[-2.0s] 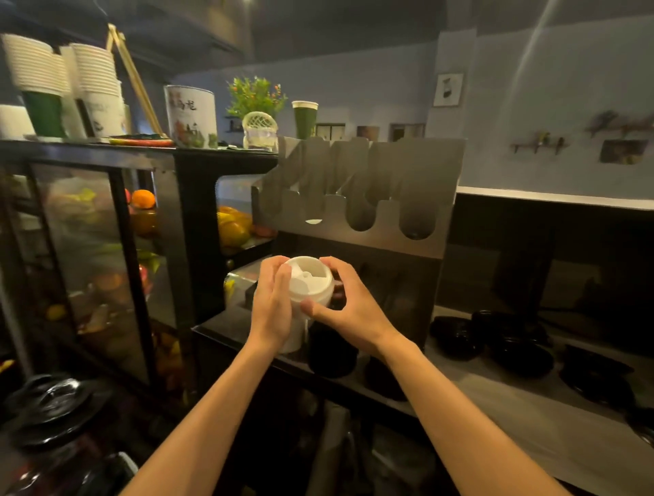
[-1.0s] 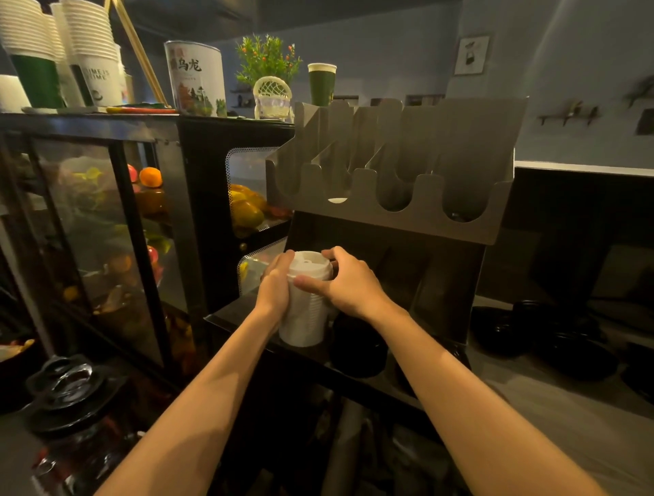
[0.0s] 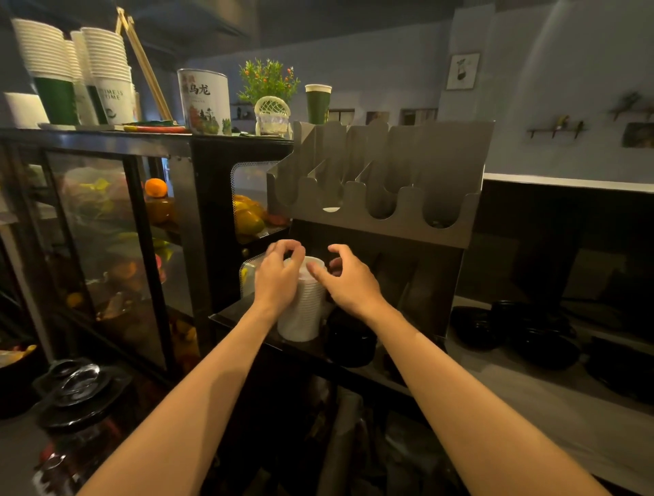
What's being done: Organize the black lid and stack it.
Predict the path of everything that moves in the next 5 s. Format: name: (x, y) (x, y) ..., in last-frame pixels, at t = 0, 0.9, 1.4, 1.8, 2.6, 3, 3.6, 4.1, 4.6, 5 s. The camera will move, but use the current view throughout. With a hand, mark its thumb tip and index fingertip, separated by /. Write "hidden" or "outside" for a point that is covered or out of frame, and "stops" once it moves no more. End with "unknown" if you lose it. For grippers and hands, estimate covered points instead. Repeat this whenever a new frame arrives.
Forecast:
stack of black cup lids: hidden hidden hidden hidden (571, 339) (577, 340) (576, 342) (570, 332) (561, 315) (504, 299)
left hand: (300, 246)/(302, 245) (536, 304)/(537, 299) (541, 303)/(540, 296) (516, 318)/(520, 313) (548, 343)/(528, 315) (549, 341)/(527, 310) (539, 336)/(521, 308) (555, 313)/(552, 301) (562, 314)/(550, 306) (506, 282)/(476, 279)
right hand: (306, 260)/(328, 244) (560, 313)/(556, 312) (560, 353)/(556, 323) (551, 362)/(546, 346) (573, 322)/(575, 314) (592, 313)/(572, 316) (575, 327)/(574, 312) (580, 316)/(567, 301) (576, 316)/(573, 289) (538, 337)/(535, 305)

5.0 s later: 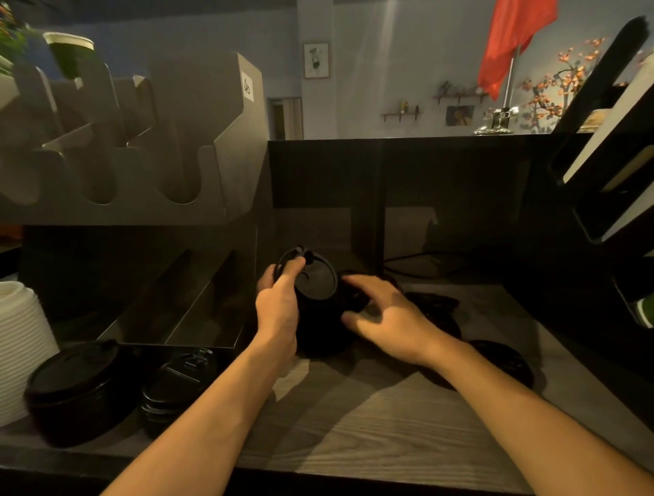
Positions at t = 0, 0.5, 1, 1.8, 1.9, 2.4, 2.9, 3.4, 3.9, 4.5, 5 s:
stack of black cup lids: (309, 276) (314, 285) (321, 279) (352, 286) (353, 285) (354, 293) (326, 288) (329, 283) (349, 284) (354, 283) (357, 286)
black cup lid: (355, 297) (368, 305) (358, 295) (362, 286) (358, 285) (356, 294) hidden hidden hidden hidden hidden
black cup lid: hidden hidden hidden hidden hidden hidden (371, 321) (376, 280) (372, 285) (366, 285) (361, 287)
left hand: (300, 256)/(282, 259) (306, 264)/(277, 267) (335, 272)/(310, 264) (356, 285)/(351, 271) (349, 280)/(349, 270) (351, 283)/(349, 273) (321, 272)/(309, 268) (330, 271)/(312, 264) (350, 281)/(353, 273) (366, 288)/(349, 268) (352, 285)/(351, 267)
right hand: (342, 313)/(341, 276) (347, 320)/(358, 296) (361, 277)/(363, 258) (364, 266)/(375, 273) (366, 266)/(368, 263) (362, 280)/(364, 270) (365, 334)/(356, 294) (360, 292)/(376, 250) (381, 252)/(372, 255) (372, 257)/(385, 287) (363, 269)/(372, 261)

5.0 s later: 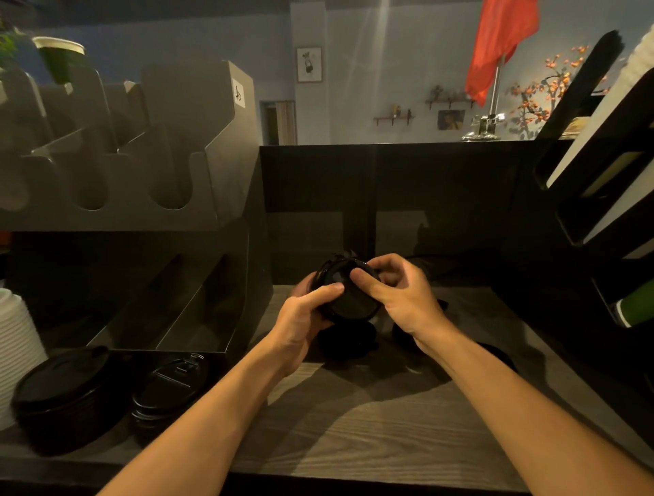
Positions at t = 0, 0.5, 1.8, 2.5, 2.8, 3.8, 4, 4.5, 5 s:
stack of black cup lids: (347, 289) (349, 295) (323, 293) (342, 301) (348, 305) (365, 327) (365, 325) (360, 319) (335, 305)
black cup lid: hidden hidden hidden hidden hidden (434, 326) (409, 407) (324, 440) (324, 440)
black cup lid: hidden hidden hidden hidden hidden hidden (425, 339) (414, 334) (399, 335)
left hand: (342, 288)/(342, 271) (348, 300)/(344, 278) (326, 291)/(304, 275) (346, 285)/(338, 281) (342, 277)/(344, 283) (372, 316)/(364, 307) (372, 314)/(364, 306) (373, 299)/(345, 292) (341, 291)/(327, 287)
right hand: (353, 273)/(363, 265) (355, 276)/(362, 265) (367, 340)/(350, 311) (352, 288)/(361, 287) (356, 294)/(356, 274) (419, 340)/(428, 301) (414, 344)/(416, 313) (406, 344)/(412, 313) (389, 340)/(405, 324)

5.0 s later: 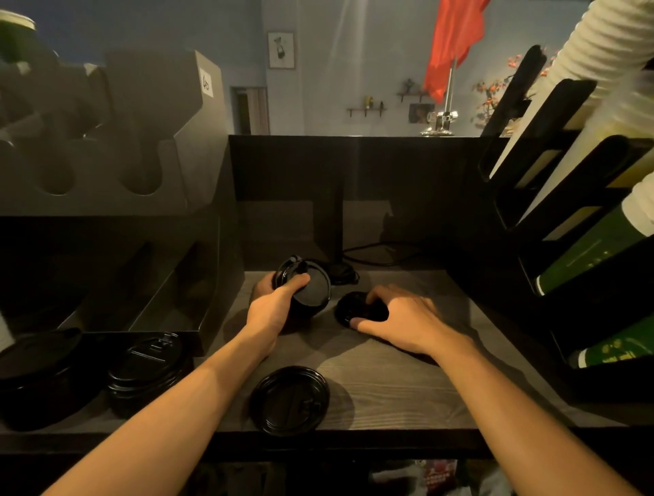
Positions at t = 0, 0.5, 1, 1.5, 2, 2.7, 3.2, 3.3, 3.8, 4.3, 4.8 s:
stack of black cup lids: (304, 286) (294, 286) (295, 285) (295, 275) (299, 267) (300, 271) (276, 272) (276, 275) (283, 273) (289, 275) (291, 275)
black cup lid: (359, 310) (342, 330) stops
black cup lid: (341, 273) (337, 271) (349, 286) (346, 268) (324, 262) (304, 271) hidden hidden hidden hidden hidden
black cup lid: hidden hidden hidden hidden hidden hidden (311, 278) (311, 279) (328, 276) (339, 286) (334, 295)
left hand: (309, 273)/(296, 271) (296, 273)/(286, 274) (296, 272)/(289, 272) (307, 260)/(282, 258) (312, 261)/(294, 257) (302, 260)/(284, 261) (272, 258)/(258, 265) (268, 260)/(259, 268) (277, 257)/(268, 263) (284, 265)/(277, 268) (286, 267)/(281, 267)
right hand: (351, 316)/(366, 302) (338, 282)/(338, 255) (338, 293)/(352, 274) (339, 238)/(345, 252) (329, 248)/(330, 273) (310, 256)/(327, 278) (307, 269)/(312, 245) (304, 294)/(304, 268) (335, 252)/(337, 263) (341, 268)/(344, 269) (336, 270)/(342, 278)

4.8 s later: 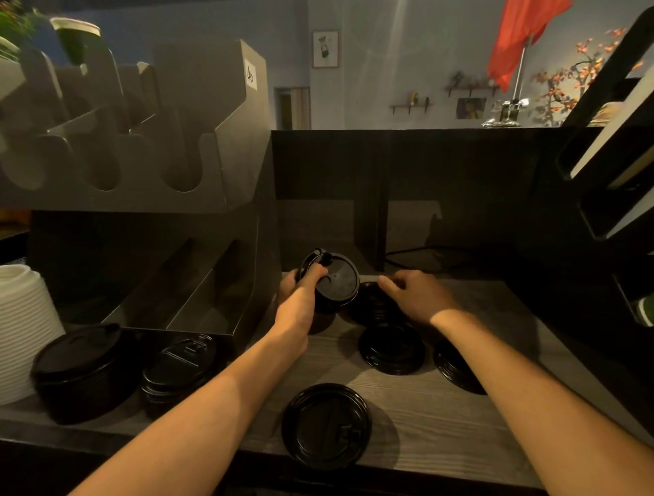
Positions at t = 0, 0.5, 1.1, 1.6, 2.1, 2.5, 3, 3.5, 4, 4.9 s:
stack of black cup lids: (330, 279) (334, 273) (277, 269) (107, 313) (53, 319) (63, 341) (75, 340) (69, 338) (80, 345) (69, 345)
left hand: (325, 270)/(320, 270) (332, 260)/(318, 252) (264, 257)/(253, 241) (71, 294)/(82, 275) (49, 346)/outside (51, 343)/(22, 315) (67, 344)/(31, 318) (55, 347)/(26, 317) (110, 370)/(27, 325) (96, 362)/(32, 324)
right hand: (378, 276)/(384, 285) (351, 254)/(351, 242) (301, 244)/(306, 233) (108, 288)/(137, 278) (61, 289)/(108, 271) (69, 296)/(111, 302) (84, 305)/(118, 328) (60, 308)/(57, 279) (36, 333)/(80, 294) (8, 350)/(85, 294)

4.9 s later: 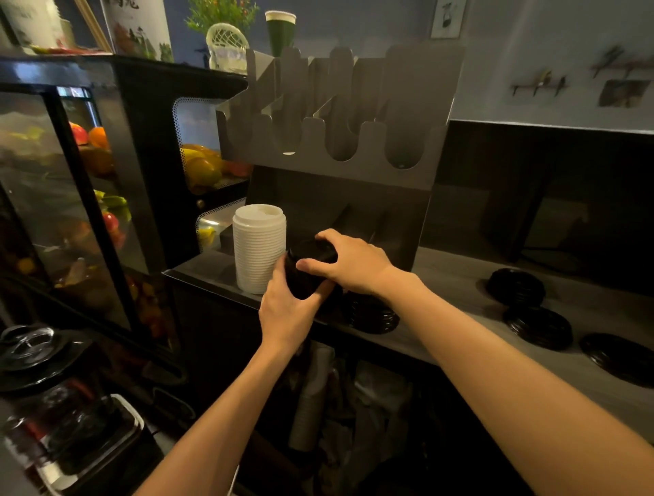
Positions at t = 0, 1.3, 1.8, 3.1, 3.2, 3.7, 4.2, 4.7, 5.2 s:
black cup lid: hidden (518, 355) (516, 302) (519, 277) (518, 275) (537, 282) (536, 279) (534, 284) (503, 275)
black cup lid: (538, 326) (538, 326) (539, 324) (547, 282) (548, 278) (535, 281) (527, 279) (524, 283) (494, 274)
left hand: (330, 280)/(289, 248) (536, 374)/(531, 330) (521, 259)/(502, 291) (517, 267)/(514, 268) (515, 267)/(513, 264) (538, 275)/(524, 267) (544, 276)/(528, 262) (526, 278)/(525, 267) (503, 262)/(494, 259)
right hand: (297, 259)/(316, 234) (545, 317)/(540, 318) (540, 340)/(534, 311) (533, 283)/(543, 251) (540, 280)/(551, 249) (536, 289)/(547, 243) (544, 276)/(544, 250) (539, 275)/(539, 254) (532, 292)/(536, 259)

